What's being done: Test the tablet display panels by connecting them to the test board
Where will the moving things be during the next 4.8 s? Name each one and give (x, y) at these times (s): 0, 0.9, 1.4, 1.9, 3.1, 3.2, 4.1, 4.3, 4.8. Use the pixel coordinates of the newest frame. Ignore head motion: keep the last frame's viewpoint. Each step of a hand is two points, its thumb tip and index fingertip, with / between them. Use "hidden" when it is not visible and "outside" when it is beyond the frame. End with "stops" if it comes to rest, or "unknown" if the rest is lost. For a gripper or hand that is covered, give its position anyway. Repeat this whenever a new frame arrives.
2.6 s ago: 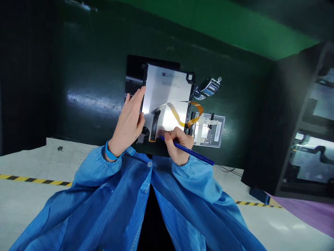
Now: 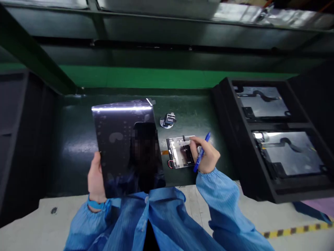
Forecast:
tablet display panel: hidden (138, 154) (138, 154) (148, 154) (147, 155) (154, 155) (156, 157) (158, 155) (158, 152)
blue marker pen: (201, 153) (174, 178) (183, 131) (207, 191) (271, 174) (237, 156) (181, 93) (176, 93) (172, 96)
clear protective film: hidden (138, 153) (134, 156) (144, 164) (153, 179) (160, 160) (80, 136) (87, 134) (89, 130)
right hand: (190, 142)/(187, 139) (153, 162)/(147, 146) (154, 124)/(163, 129) (186, 228)/(196, 194) (192, 182)/(206, 197) (171, 168)/(182, 169) (174, 79)/(153, 74) (165, 88)/(149, 80) (162, 90)/(147, 85)

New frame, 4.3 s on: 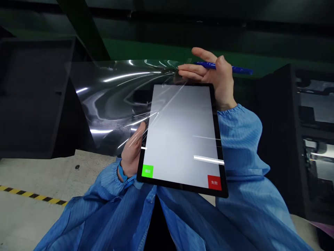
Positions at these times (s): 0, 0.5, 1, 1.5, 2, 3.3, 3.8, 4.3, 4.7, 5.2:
tablet display panel: (182, 135) (183, 131) (178, 129) (175, 124) (176, 122) (173, 125) (173, 126) (175, 124) (172, 126) (181, 138)
blue marker pen: (224, 68) (216, 72) (220, 70) (225, 71) (236, 69) (234, 69) (234, 69) (233, 71) (249, 67) (253, 101)
clear protective film: (120, 101) (122, 99) (114, 97) (142, 96) (142, 91) (127, 85) (127, 76) (130, 97) (164, 114) (118, 107)
left hand: (144, 122)/(157, 116) (143, 121)/(150, 112) (143, 121)/(144, 112) (143, 122)/(153, 118) (142, 122)/(151, 119) (138, 122)/(149, 121) (139, 124)/(148, 121) (135, 122)/(150, 123) (146, 128)/(153, 128) (158, 137)/(160, 134)
right hand: (214, 58)/(193, 50) (207, 62)/(187, 58) (213, 64)/(193, 53) (211, 67)/(198, 53) (223, 64)/(208, 45) (220, 60)/(202, 41) (222, 60)/(203, 41) (220, 64)/(199, 48) (224, 57)/(203, 50) (210, 99)/(195, 23)

